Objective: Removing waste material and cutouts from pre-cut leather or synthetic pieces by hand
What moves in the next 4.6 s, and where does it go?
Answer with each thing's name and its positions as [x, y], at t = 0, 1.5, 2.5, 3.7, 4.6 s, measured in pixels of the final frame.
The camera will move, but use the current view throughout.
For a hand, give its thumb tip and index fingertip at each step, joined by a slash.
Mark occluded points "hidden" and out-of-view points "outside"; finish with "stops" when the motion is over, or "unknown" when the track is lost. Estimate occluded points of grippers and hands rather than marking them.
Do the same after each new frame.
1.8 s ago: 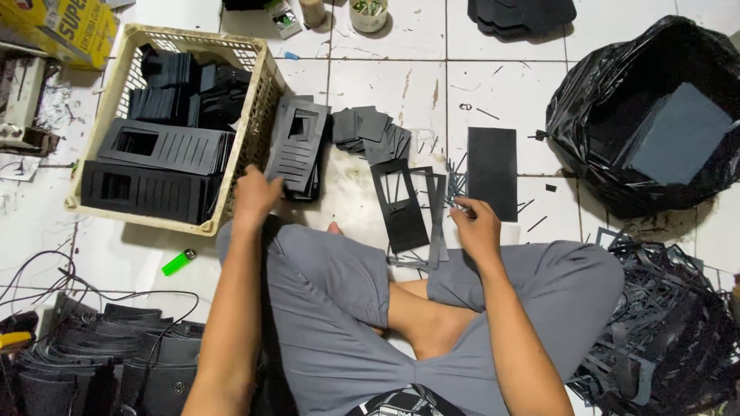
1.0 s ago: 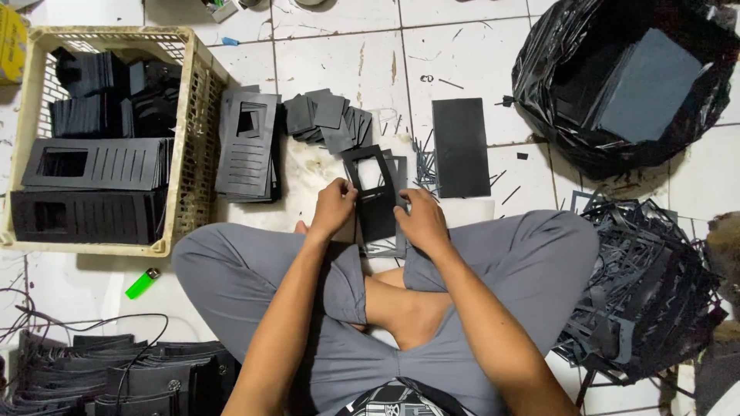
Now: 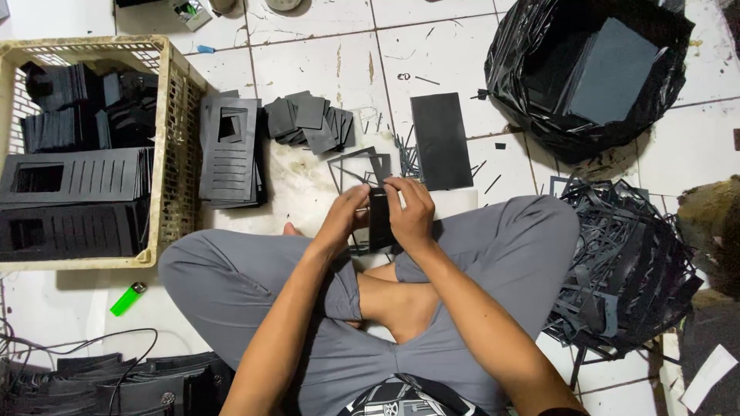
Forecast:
dark slotted leather panel with window: [377, 210] [367, 195] [372, 196] stops

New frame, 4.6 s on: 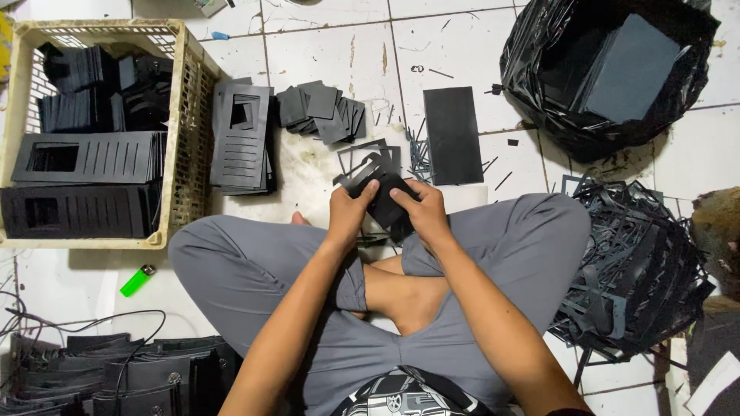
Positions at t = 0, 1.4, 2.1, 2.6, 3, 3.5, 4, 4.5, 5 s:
dark slotted leather panel with window: [382, 196] [375, 190] [369, 184] [363, 179] [361, 179] [359, 181] [373, 192] [366, 192] [374, 196]
left hand: [377, 182]/[374, 186] [389, 193]/[379, 207] [389, 195]/[378, 194] [374, 186]/[369, 187] [372, 186]/[369, 187] [369, 186]/[365, 187] [371, 189]/[374, 185] [377, 185]/[380, 198] [377, 211]/[377, 217]
right hand: [390, 193]/[391, 190] [398, 196]/[397, 194] [392, 194]/[391, 192] [392, 196]/[390, 192] [389, 195]/[392, 180] [382, 191]/[383, 194] [400, 185]/[401, 171] [385, 199]/[383, 188] [390, 208]/[392, 203]

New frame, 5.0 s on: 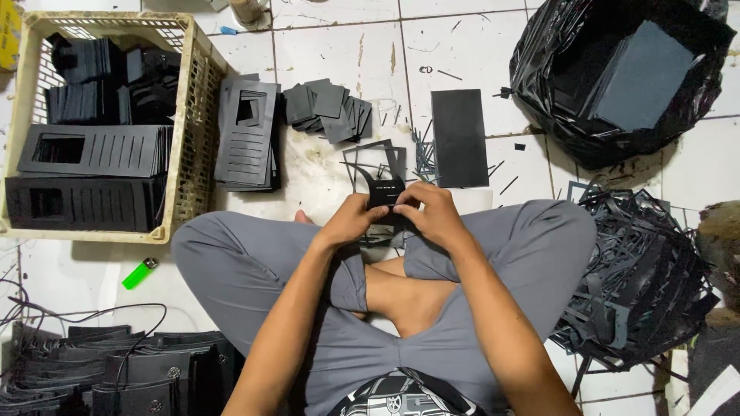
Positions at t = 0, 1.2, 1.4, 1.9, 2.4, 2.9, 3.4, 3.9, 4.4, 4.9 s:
dark slotted leather panel with window: [382, 195] [392, 199] [391, 201] [387, 205] [386, 193] [382, 173] [242, 115] [249, 141] stops
bunch of leather border offcuts: [377, 192] [377, 192] [377, 192] [377, 192] [377, 192] [377, 192] [377, 192] [377, 192] [421, 200] [673, 284]
left hand: [384, 211]/[384, 217] [380, 200]/[385, 207] [384, 199]/[390, 185] [386, 200]/[388, 202] [373, 190]/[379, 175] [375, 190]/[372, 169] [227, 154]/[220, 139] [347, 196]/[330, 184] [399, 207]/[399, 195] [639, 251]/[642, 223]
right hand: [398, 208]/[400, 204] [424, 179]/[422, 179] [413, 185]/[412, 173] [403, 190]/[401, 189] [394, 197]/[391, 191] [403, 194]/[403, 180] [422, 187]/[420, 178] [409, 202]/[420, 188] [404, 197]/[399, 191] [700, 285]/[698, 272]

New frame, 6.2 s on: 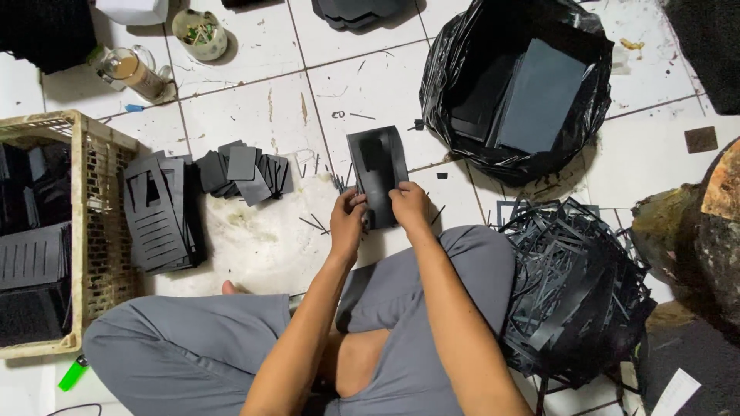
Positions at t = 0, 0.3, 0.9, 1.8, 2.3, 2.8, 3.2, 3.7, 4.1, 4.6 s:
black pre-cut leather sheet: [378, 173] [371, 180] [328, 233] [307, 256] [302, 254] [305, 255] [318, 248] [303, 253] [292, 251] [288, 257]
small black rectangular cutout: hidden hidden hidden hidden hidden [249, 319] [261, 302] [167, 220] [157, 224] [157, 224]
left hand: [364, 205]/[355, 191] [368, 193]/[364, 189] [302, 258]/[303, 250] [270, 260]/[262, 246] [246, 250]/[249, 236] [310, 297]/[282, 256] [299, 270]/[301, 270] [217, 219]/[222, 226] [252, 237]/[256, 234] [280, 246]/[274, 248]
right hand: [393, 192]/[400, 187] [390, 188]/[394, 185] [334, 229]/[328, 221] [298, 244]/[291, 244] [296, 239]/[284, 246] [303, 236]/[295, 241] [324, 226]/[317, 232] [299, 239]/[294, 229] [278, 255]/[272, 252] [279, 258]/[286, 280]

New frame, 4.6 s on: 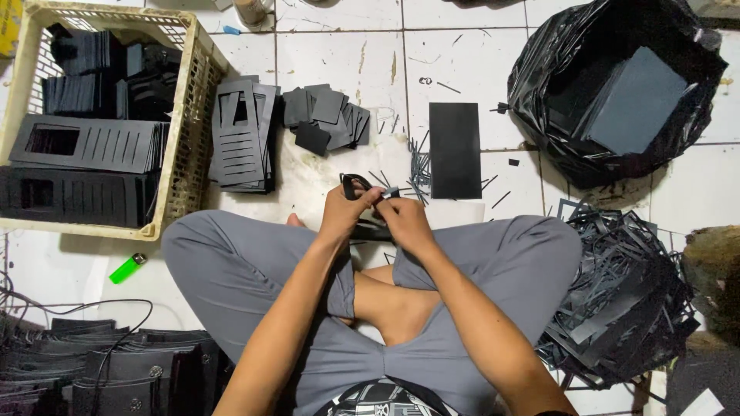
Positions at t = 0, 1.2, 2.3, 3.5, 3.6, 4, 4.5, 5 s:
black pre-cut leather sheet: [368, 209] [373, 210] [378, 220] [343, 169] [350, 174] [383, 180] [369, 178] [366, 174]
thin black leather border offcut: hidden hidden hidden [412, 176] [412, 177] [422, 188] [423, 190] [433, 193]
left hand: [387, 189]/[375, 192] [383, 198]/[373, 186] [388, 199]/[391, 207] [283, 156]/[298, 141] [289, 155]/[297, 140] [381, 184]/[381, 184] [367, 182]/[364, 179] [381, 183]/[367, 173]
right hand: [380, 201]/[382, 223] [393, 191]/[394, 195] [384, 199]/[389, 167] [390, 205]/[386, 203] [396, 197]/[392, 203] [399, 206]/[394, 205] [399, 204]/[390, 204] [407, 187]/[402, 187]

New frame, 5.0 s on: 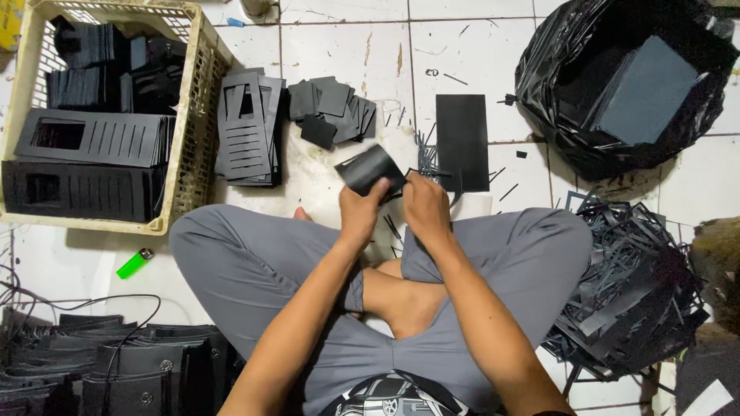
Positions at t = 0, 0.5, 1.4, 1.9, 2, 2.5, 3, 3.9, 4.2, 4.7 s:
black pre-cut leather sheet: [370, 172] [305, 155] [383, 175] [379, 187] [380, 181] [381, 184] [379, 189] [375, 179] [378, 187] [374, 181]
thin black leather border offcut: [437, 191] [421, 204] [448, 193] stops
left hand: [385, 181]/[371, 172] [326, 161]/[317, 158] [383, 180]/[379, 174] [395, 191]/[393, 190] [390, 186]/[387, 183] [390, 183]/[384, 185] [385, 184]/[383, 182] [396, 191]/[390, 190] [375, 176]/[373, 177] [395, 187]/[385, 189]
right hand: [411, 185]/[406, 185] [401, 211]/[399, 218] [396, 190]/[396, 187] [404, 191]/[399, 191] [398, 186]/[397, 185] [398, 191]/[395, 186] [397, 189]/[395, 187] [400, 188]/[401, 189] [397, 188]/[395, 189] [394, 190]/[394, 192]

